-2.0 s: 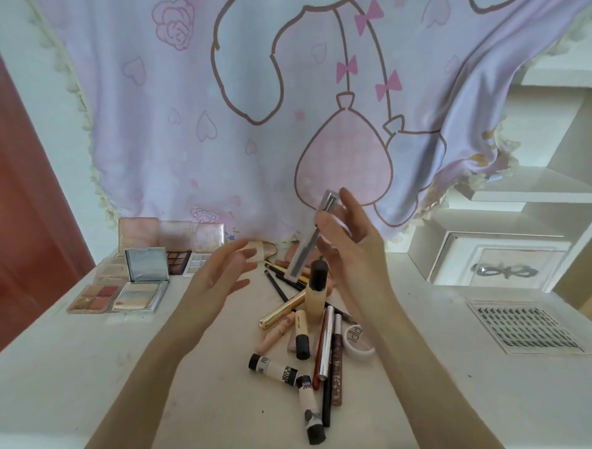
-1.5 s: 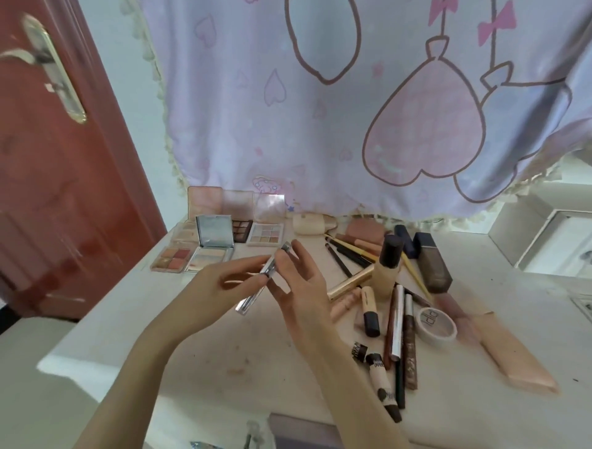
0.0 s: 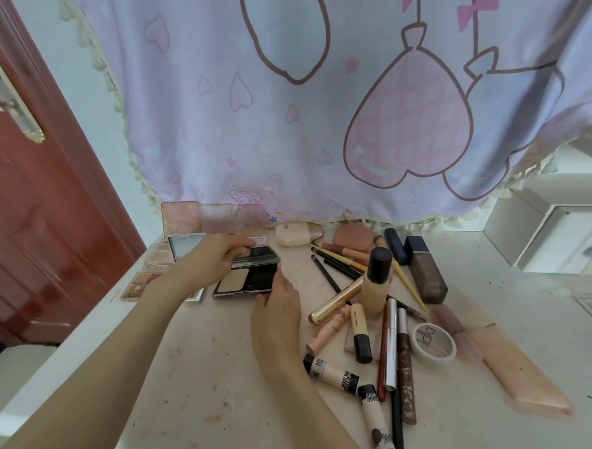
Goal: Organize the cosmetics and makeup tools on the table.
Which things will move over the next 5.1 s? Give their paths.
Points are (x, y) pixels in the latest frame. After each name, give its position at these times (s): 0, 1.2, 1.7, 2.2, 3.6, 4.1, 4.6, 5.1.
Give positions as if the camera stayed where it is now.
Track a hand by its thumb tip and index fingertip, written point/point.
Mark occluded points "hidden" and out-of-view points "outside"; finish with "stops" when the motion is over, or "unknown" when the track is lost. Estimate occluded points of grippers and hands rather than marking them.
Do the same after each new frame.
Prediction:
black mirrored powder compact: (248, 276) (250, 272) (255, 272) (238, 268) stops
round white concealer pot: (432, 345) (432, 345) (432, 345) hidden (318, 337) (295, 317) (272, 293) (232, 304)
clear round lid with black lettering: (433, 341) (433, 341) (433, 341) hidden (311, 329) (277, 317) (261, 290) (223, 300)
left hand: (242, 246)/(255, 243) (245, 239)/(256, 234) (243, 261)/(250, 237) (297, 326)/(305, 300) (313, 334)/(337, 295) (306, 344)/(308, 280) (273, 287)/(279, 264) (233, 293)/(241, 264)
right hand: (262, 294)/(272, 260) (254, 282)/(283, 259) (267, 288)/(283, 258) (397, 307)/(389, 286) (325, 315)/(303, 327) (301, 295)/(271, 311) (279, 271)/(255, 287) (236, 285)/(220, 300)

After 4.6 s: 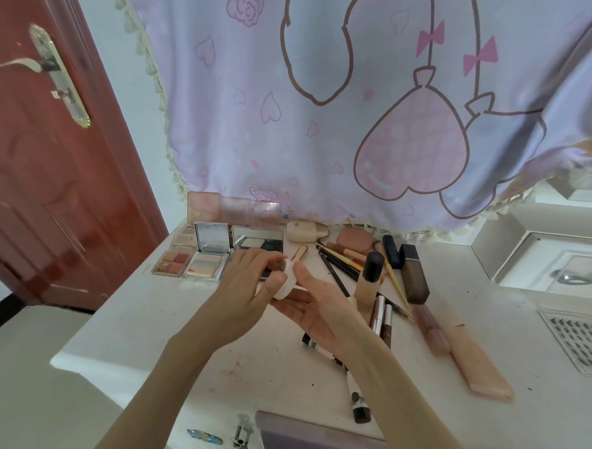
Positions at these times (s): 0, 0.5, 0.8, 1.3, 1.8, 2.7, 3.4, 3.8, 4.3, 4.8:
round white concealer pot: (286, 280) (254, 286) (221, 292) (165, 296) (162, 288) stops
clear round lid with black lettering: (278, 277) (247, 282) (178, 280) (135, 295) (139, 286) stops
gold mascara tube: (299, 255) (299, 255) (299, 255) (299, 255) (299, 255) (288, 267) (290, 273) (290, 278) (299, 250) (354, 258)
left hand: (288, 275)/(292, 258) (254, 276)/(261, 254) (180, 274)/(179, 265) (145, 296)/(122, 276) (141, 288)/(123, 268) (247, 307)/(254, 298) (255, 308)/(262, 295) (254, 306)/(262, 294) (286, 274)/(277, 248) (354, 270)/(343, 296)
right hand: (292, 264)/(271, 274) (256, 271)/(242, 281) (207, 296)/(221, 282) (163, 305)/(170, 277) (170, 289)/(171, 267) (271, 269)/(271, 247) (302, 262)/(293, 251) (308, 259)/(298, 253) (299, 236)/(306, 241) (367, 234)/(367, 245)

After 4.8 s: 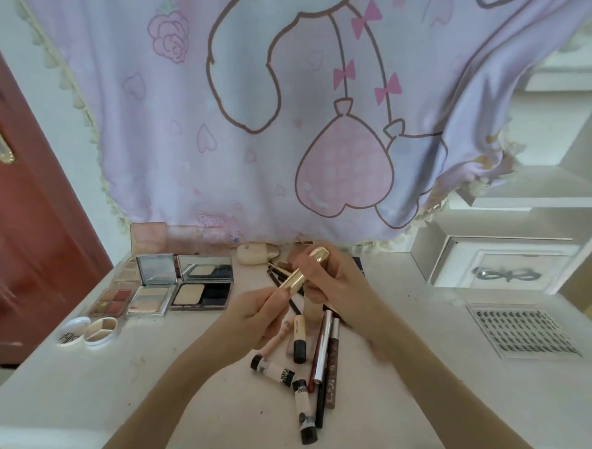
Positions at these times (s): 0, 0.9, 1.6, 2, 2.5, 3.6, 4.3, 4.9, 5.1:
gold mascara tube: (298, 277) (366, 285) (419, 306) (430, 310) (438, 317) (432, 302) (421, 277) stops
left hand: (289, 291)/(280, 317) (370, 270)/(358, 275) (407, 299)/(427, 290) (433, 301)/(438, 287) (439, 311)/(445, 304) (420, 245)/(413, 260) (416, 324)/(405, 295) (412, 315)/(403, 297) (408, 304)/(399, 319)
right hand: (295, 255)/(298, 265) (384, 302)/(377, 311) (443, 316)/(423, 330) (448, 326)/(438, 333) (459, 325)/(447, 338) (438, 315)/(440, 320) (420, 288)/(433, 284) (427, 295)/(440, 293) (434, 308)/(440, 300)

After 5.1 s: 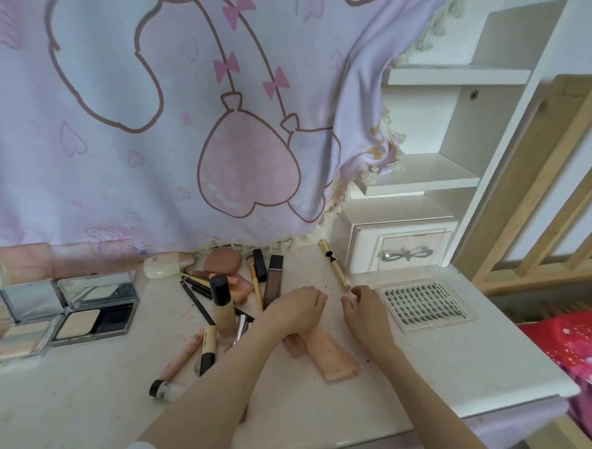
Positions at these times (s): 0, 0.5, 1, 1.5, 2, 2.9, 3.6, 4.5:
square brown foundation bottle: (273, 286) (273, 286) (277, 288) (246, 288) (148, 391) (107, 397) (115, 351) (12, 401)
square black bottle cap: (276, 263) (276, 263) (273, 261) (210, 251) (113, 334) (73, 344) (63, 354) outside
left hand: (320, 296)/(314, 311) (276, 322)/(290, 305) (232, 309)/(247, 293) (182, 244)/(197, 219) (125, 296)/(129, 327) (87, 320)/(92, 310) (77, 359)/(63, 338) outside
right hand: (345, 295)/(352, 286) (290, 273)/(302, 277) (272, 275)/(284, 281) (234, 256)/(223, 278) (116, 360)/(124, 369) (83, 385)/(87, 383) (102, 343)/(107, 322) (21, 403)/(32, 386)

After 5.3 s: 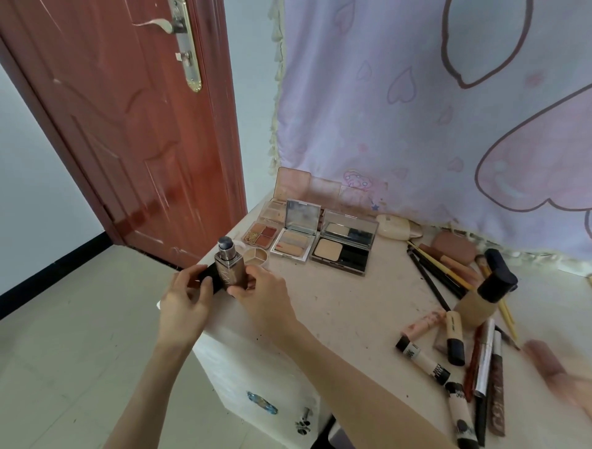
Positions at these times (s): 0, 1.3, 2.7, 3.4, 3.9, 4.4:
beige foundation bottle with round black cap: (484, 302) (482, 302) (455, 395) (436, 370) (402, 355) (343, 319)
left hand: (207, 279)/(207, 266) (382, 326)/(380, 313) (440, 315)/(418, 339) (427, 315)/(412, 321) (399, 315)/(395, 306) (347, 297)/(357, 269)
right hand: (229, 286)/(237, 279) (473, 314)/(486, 305) (442, 405)/(425, 411) (417, 381)/(417, 382) (392, 377)/(383, 358) (329, 333)/(327, 312)

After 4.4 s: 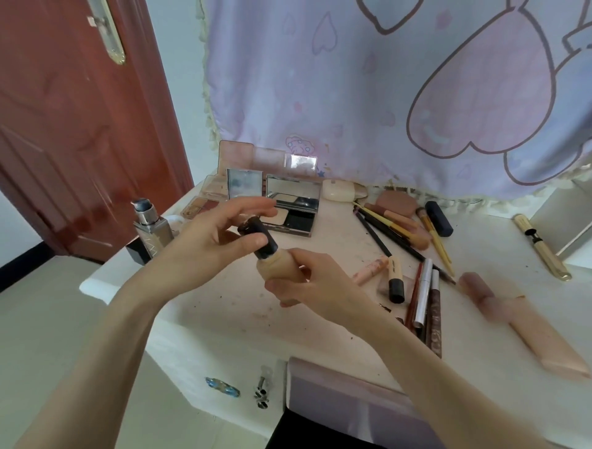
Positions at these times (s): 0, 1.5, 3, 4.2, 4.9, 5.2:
beige foundation bottle with round black cap: (277, 266) (182, 240) stops
squat cream bottle: (342, 191) (342, 191) (336, 188) (340, 252) (321, 253) (316, 262)
left hand: (273, 236)/(282, 207) (204, 217)/(180, 204) (326, 261)/(337, 237) (345, 258)/(325, 238) (301, 228)/(304, 248) (288, 232)/(314, 253)
right hand: (264, 282)/(263, 264) (168, 263)/(187, 246) (351, 197)/(350, 179) (351, 215)/(359, 249) (343, 225)/(336, 255) (345, 234)/(334, 241)

